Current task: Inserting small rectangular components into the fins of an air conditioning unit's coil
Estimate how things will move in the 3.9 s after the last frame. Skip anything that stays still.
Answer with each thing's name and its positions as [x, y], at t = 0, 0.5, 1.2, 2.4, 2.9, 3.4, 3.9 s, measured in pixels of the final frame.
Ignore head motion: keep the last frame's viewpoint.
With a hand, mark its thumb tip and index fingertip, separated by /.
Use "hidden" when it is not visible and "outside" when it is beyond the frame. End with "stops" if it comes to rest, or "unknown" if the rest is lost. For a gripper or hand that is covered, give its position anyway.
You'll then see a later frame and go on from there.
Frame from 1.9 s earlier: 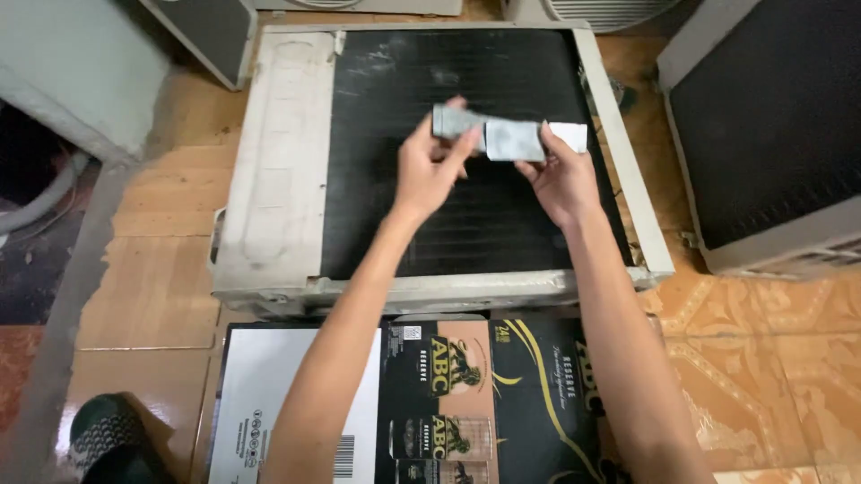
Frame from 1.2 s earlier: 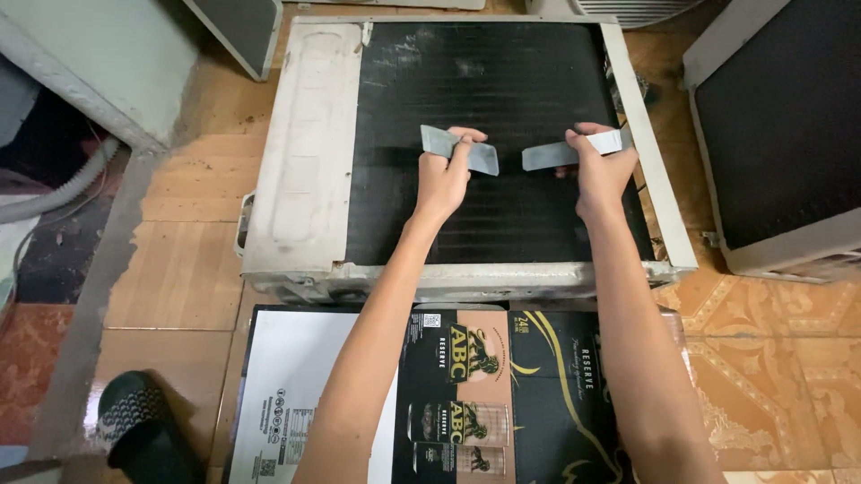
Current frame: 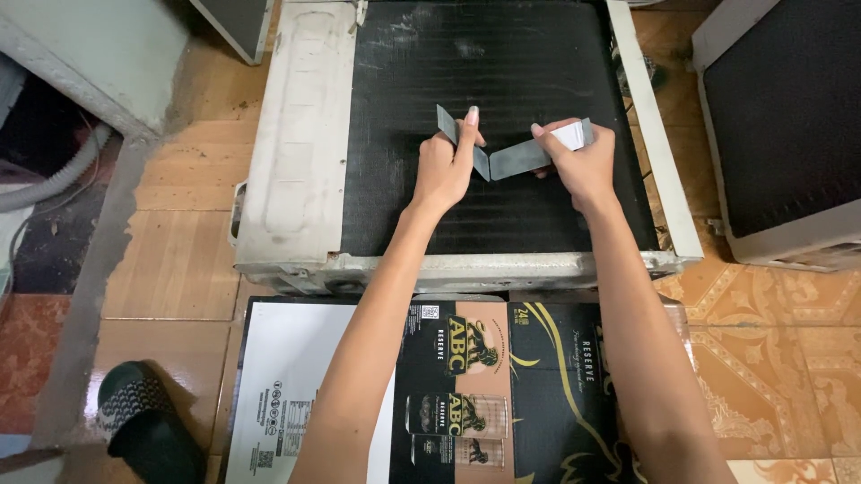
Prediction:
left hand: [472, 114]/[478, 149] [474, 114]/[477, 150] [481, 116]/[481, 149] [481, 146]/[479, 133] stops
right hand: [534, 129]/[542, 137] [533, 130]/[538, 136] [515, 143]/[518, 143] [521, 146]/[515, 143] [519, 140]/[513, 140] [533, 133]/[532, 135] [526, 140]/[529, 144]

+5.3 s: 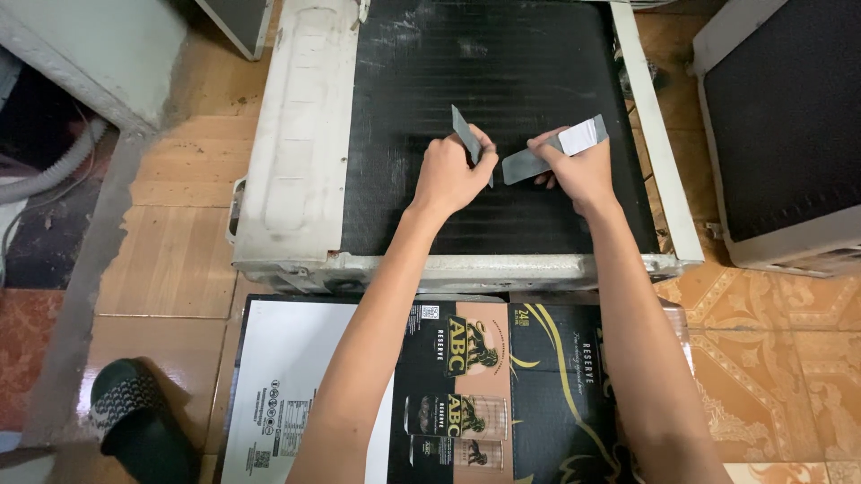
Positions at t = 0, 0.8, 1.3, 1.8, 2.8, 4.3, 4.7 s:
left hand: [493, 148]/[486, 148] [505, 145]/[487, 156] [505, 144]/[486, 155] [508, 142]/[488, 156] [507, 139]/[488, 154] stops

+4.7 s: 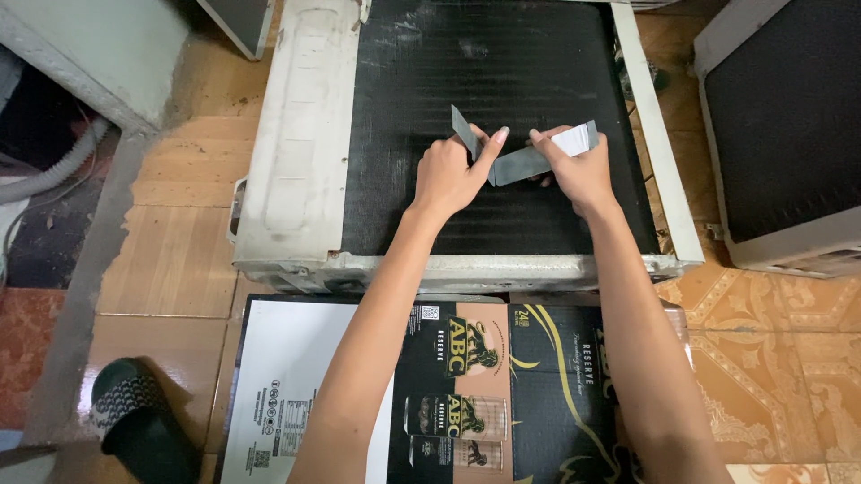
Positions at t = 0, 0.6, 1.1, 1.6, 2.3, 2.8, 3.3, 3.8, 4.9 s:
plain gray metal strip: [470, 141] [470, 141] [470, 141] [469, 141] [452, 136] [333, 122] [326, 132] [326, 136] [331, 155]
left hand: [504, 135]/[486, 155] [503, 135]/[486, 155] [504, 135]/[486, 155] [504, 136]/[486, 154] [481, 122]/[473, 142] [356, 107]/[350, 122] [344, 133]/[341, 138] [340, 144]/[339, 140] [359, 166]/[347, 162]
right hand: [532, 135]/[533, 145] [533, 136]/[533, 144] [533, 134]/[531, 143] [532, 136]/[530, 145] [543, 126]/[538, 135] [546, 113]/[533, 128] [510, 142]/[517, 134] [513, 141]/[523, 120] [517, 157]/[522, 153]

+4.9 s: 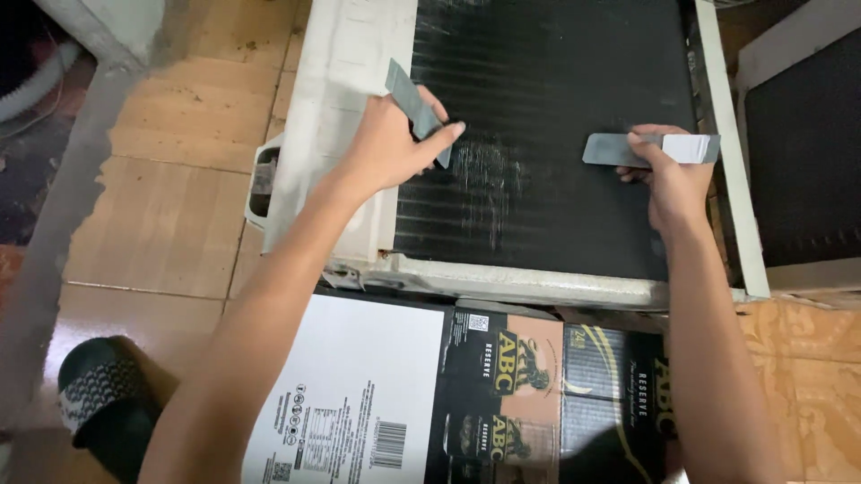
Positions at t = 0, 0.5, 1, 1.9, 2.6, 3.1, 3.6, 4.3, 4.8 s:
plain gray metal strip: [420, 113] [431, 130] [415, 139] [451, 154] [457, 166] [459, 165] [465, 168] [471, 168] [486, 164]
gray metal strip with white label: [650, 149] [663, 156] [658, 164] [569, 167] [560, 177] [555, 179] [550, 180] [529, 166] [540, 172]
left hand: [455, 131]/[437, 124] [454, 174]/[449, 135] [450, 149]/[439, 138] [474, 207]/[469, 149] [486, 213]/[472, 165] [485, 217]/[477, 156] [487, 223]/[492, 137] [490, 224]/[495, 149] [495, 225]/[488, 178]
right hand: [631, 137]/[636, 133] [644, 148]/[650, 140] [642, 156]/[645, 149] [551, 167]/[549, 154] [541, 178]/[538, 164] [535, 178]/[532, 166] [530, 176]/[528, 169] [510, 171]/[511, 177] [514, 178]/[509, 181]

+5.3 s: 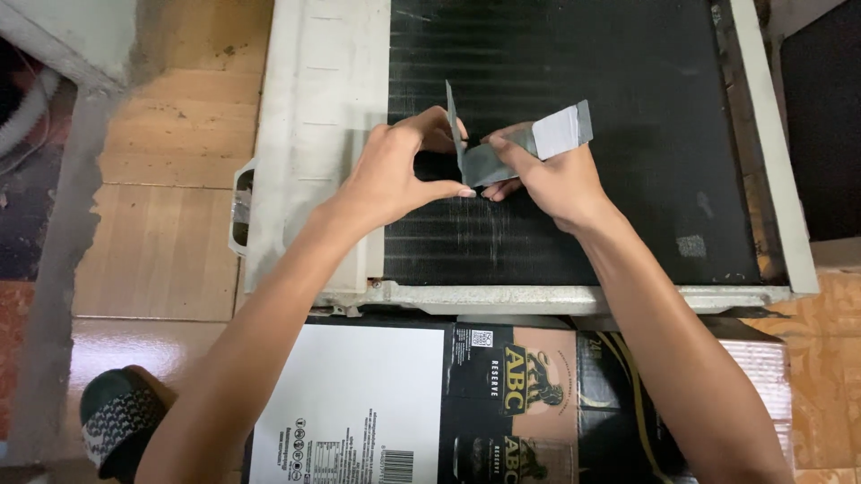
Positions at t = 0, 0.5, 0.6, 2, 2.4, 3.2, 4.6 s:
plain gray metal strip: [455, 129] [452, 124] [450, 123] [432, 141] [433, 133] [448, 136] [456, 135]
gray metal strip with white label: [527, 144] [525, 141] [525, 141] [545, 137] [537, 143] [533, 144] [531, 148]
left hand: [467, 196]/[458, 142] [467, 193]/[455, 136] [465, 194]/[453, 136] [465, 197]/[453, 132] [465, 196]/[456, 115] [470, 202]/[466, 105] [476, 201]/[465, 141]
right hand: [498, 138]/[490, 139] [496, 135]/[486, 137] [495, 135]/[486, 138] [516, 133]/[507, 132] [510, 138]/[499, 139] stops

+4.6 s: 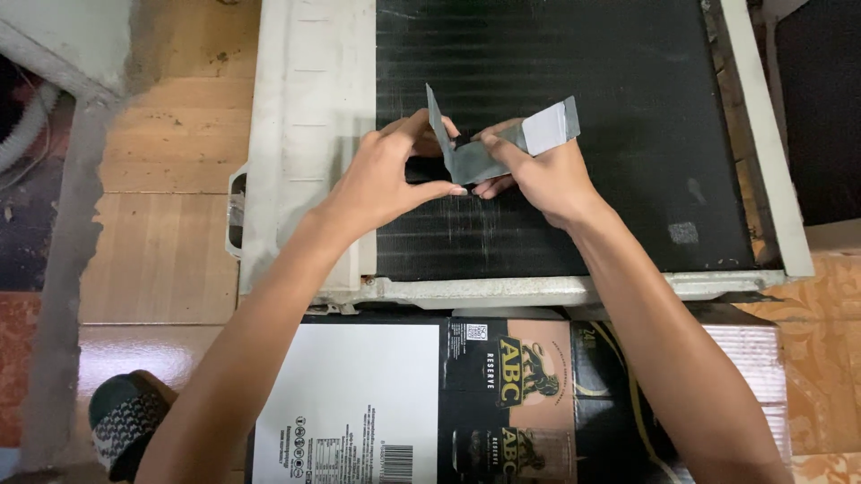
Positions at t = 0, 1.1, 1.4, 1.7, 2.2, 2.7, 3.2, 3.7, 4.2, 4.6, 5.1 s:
gray metal strip with white label: [515, 142] [522, 140] [520, 138] [519, 139] [497, 130] [516, 137] [520, 141] [542, 134] [535, 137] [530, 135] [526, 131]
right hand: [493, 137]/[481, 139] [498, 139]/[484, 137] [492, 136]/[483, 139] [492, 135]/[483, 137] [481, 135]/[473, 142] [493, 137]/[479, 136] [492, 136]/[481, 139] [514, 124]/[504, 127] [508, 133]/[498, 133] [504, 127]/[494, 128] [500, 121]/[490, 120]

